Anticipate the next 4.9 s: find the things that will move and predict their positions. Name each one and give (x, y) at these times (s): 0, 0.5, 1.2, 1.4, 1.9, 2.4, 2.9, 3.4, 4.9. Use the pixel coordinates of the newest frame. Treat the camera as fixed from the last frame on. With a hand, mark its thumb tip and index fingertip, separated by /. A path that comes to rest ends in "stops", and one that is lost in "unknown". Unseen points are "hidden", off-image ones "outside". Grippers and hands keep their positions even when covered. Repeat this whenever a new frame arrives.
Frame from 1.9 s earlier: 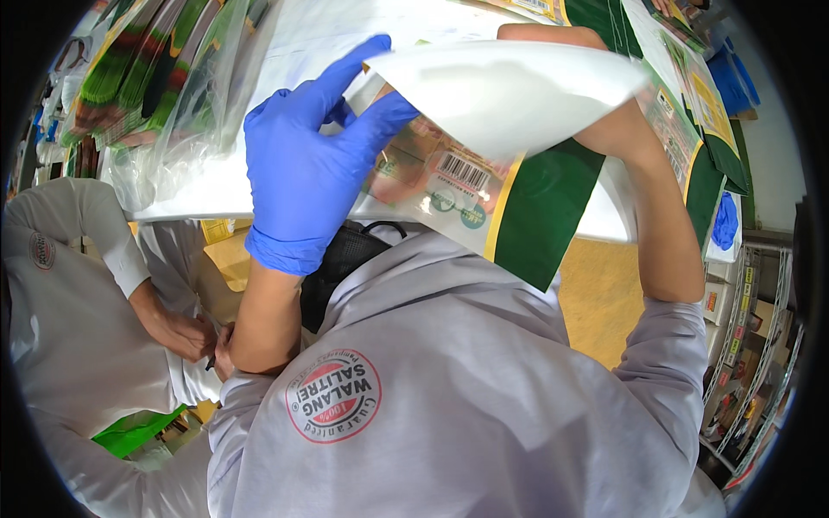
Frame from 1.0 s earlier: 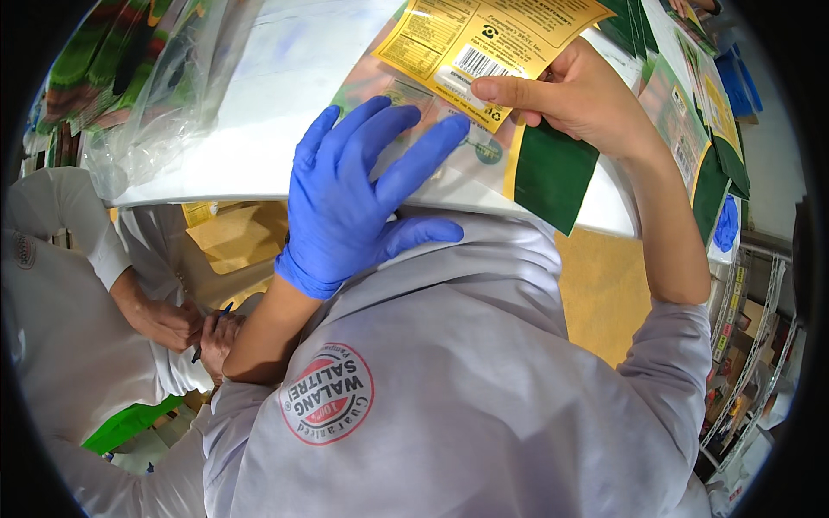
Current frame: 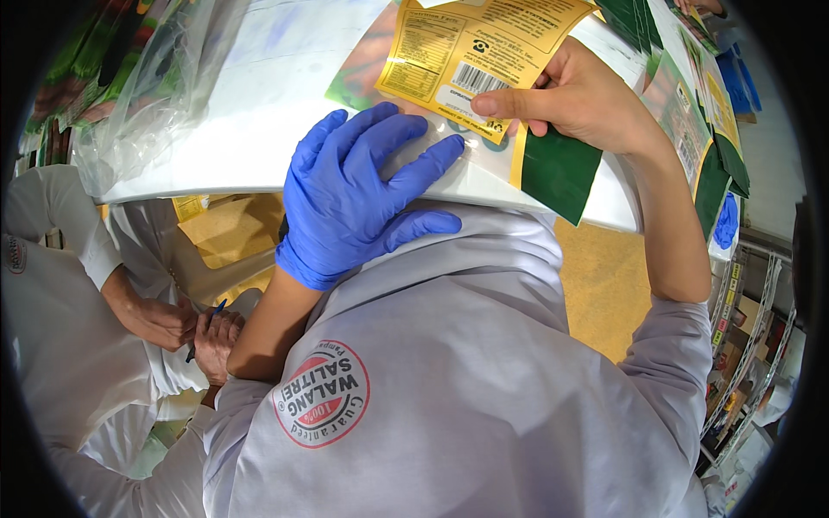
yellow nutrition label: (479, 45) (477, 52) (476, 46) (438, 43) (471, 48) outside outside outside hidden
green printed plastic pouch: (482, 145) (486, 146) (486, 84) (474, 86) (490, 74) outside outside stops
green printed plastic pouch: (681, 129) (681, 129) (681, 129) (681, 129) (681, 129) (681, 129) (614, 105) (494, 85) (509, 134)
yellow nutrition label: hidden hidden hidden hidden hidden hidden outside outside (501, 56)
left hand: (454, 225)/(457, 145) (459, 226)/(459, 133) (475, 215)/(469, 107) (472, 213)/(466, 107) (470, 216)/(458, 95) (591, 279)/(657, 179) (555, 210)/(551, 95) (470, 210)/(468, 73) (452, 219)/(453, 127)
right hand: (473, 108)/(479, 96) (475, 111)/(485, 102) (580, 41)/(648, 34) (496, 34)/(445, 40) outside outside unknown

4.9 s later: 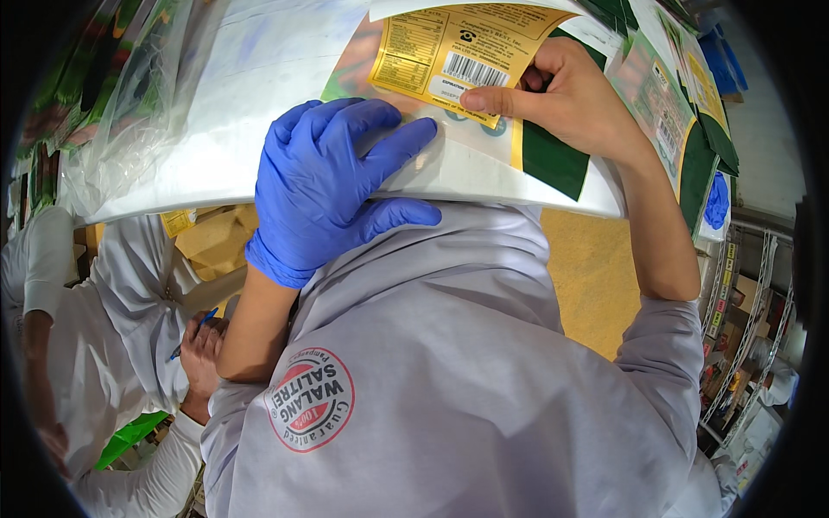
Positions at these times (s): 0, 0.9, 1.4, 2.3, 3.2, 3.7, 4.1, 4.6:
green printed plastic pouch: (473, 127) (471, 94) (491, 81) hidden hidden hidden hidden hidden
yellow nutrition label: (464, 49) (454, 45) (454, 53) outside stops
green printed plastic pouch: (663, 123) (663, 123) (663, 123) (644, 79) (453, 80) (427, 75) (437, 104) (447, 128)
yellow nutrition label: hidden hidden hidden hidden hidden outside outside (426, 37)
left hand: (428, 217)/(423, 124) (434, 216)/(429, 125) (434, 220)/(427, 126) (647, 188)/(670, 132) (457, 230)/(463, 103) (432, 212)/(420, 126) (417, 207)/(416, 146) (410, 201)/(411, 146)
right hand: (470, 107)/(477, 86) (488, 70)/(591, 74) outside unknown

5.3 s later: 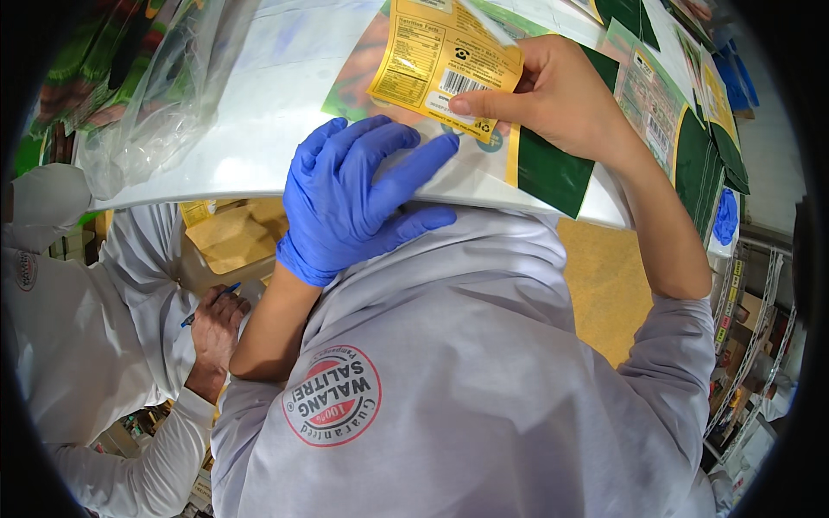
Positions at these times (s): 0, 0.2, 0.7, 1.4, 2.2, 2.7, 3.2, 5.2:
green printed plastic pouch: (479, 140) (479, 136) (470, 100) (474, 87) outside stops
yellow nutrition label: (448, 62) (450, 74) (455, 54) (449, 63) outside stops
green printed plastic pouch: (658, 117) (658, 117) (658, 117) (658, 117) (619, 97) (448, 56) (412, 67) (462, 164)
yellow nutrition label: hidden hidden hidden hidden hidden outside outside (450, 67)
left hand: (445, 214)/(446, 144) (449, 211)/(442, 117) (446, 204)/(451, 119) (449, 208)/(443, 108) (586, 219)/(603, 123) (422, 183)/(423, 88) (426, 177)/(412, 82) (394, 221)/(388, 150)
right hand: (460, 109)/(469, 91) (455, 101)/(461, 85) (499, 70)/(595, 66) (519, 17)/(531, 3) unknown

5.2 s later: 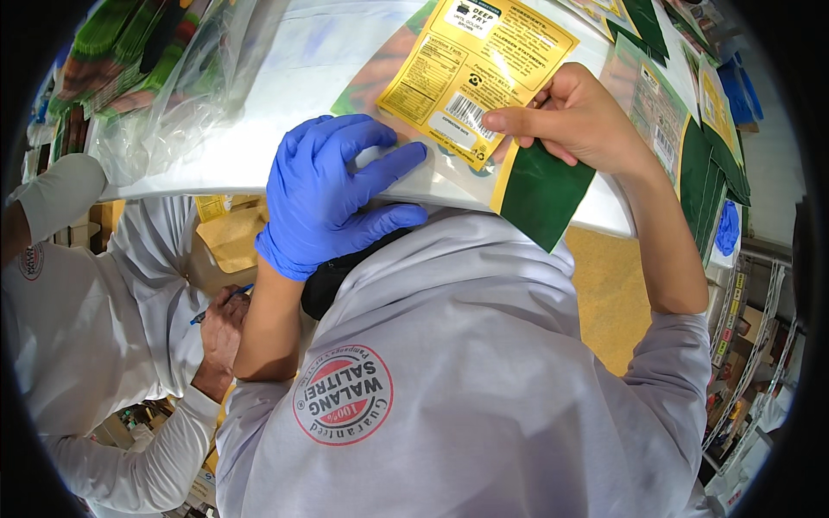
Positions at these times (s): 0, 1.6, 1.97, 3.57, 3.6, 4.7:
green printed plastic pouch: (486, 166) (499, 123) (586, 11) outside stops
yellow nutrition label: (477, 75) (475, 88) outside outside outside hidden
green printed plastic pouch: (658, 123) (658, 123) (658, 123) (491, 107) (492, 110) (497, 149)
yellow nutrition label: hidden hidden outside outside outside (485, 67)
left hand: (415, 219)/(413, 151) (449, 231)/(439, 107) (615, 250)/(664, 183) (447, 183)/(454, 113) (449, 191)/(452, 119) (452, 200)/(444, 129)
right hand: (488, 122)/(491, 120) (509, 56)/(523, 42) outside outside (470, 12)/(483, 27) (483, 114)/(490, 104)

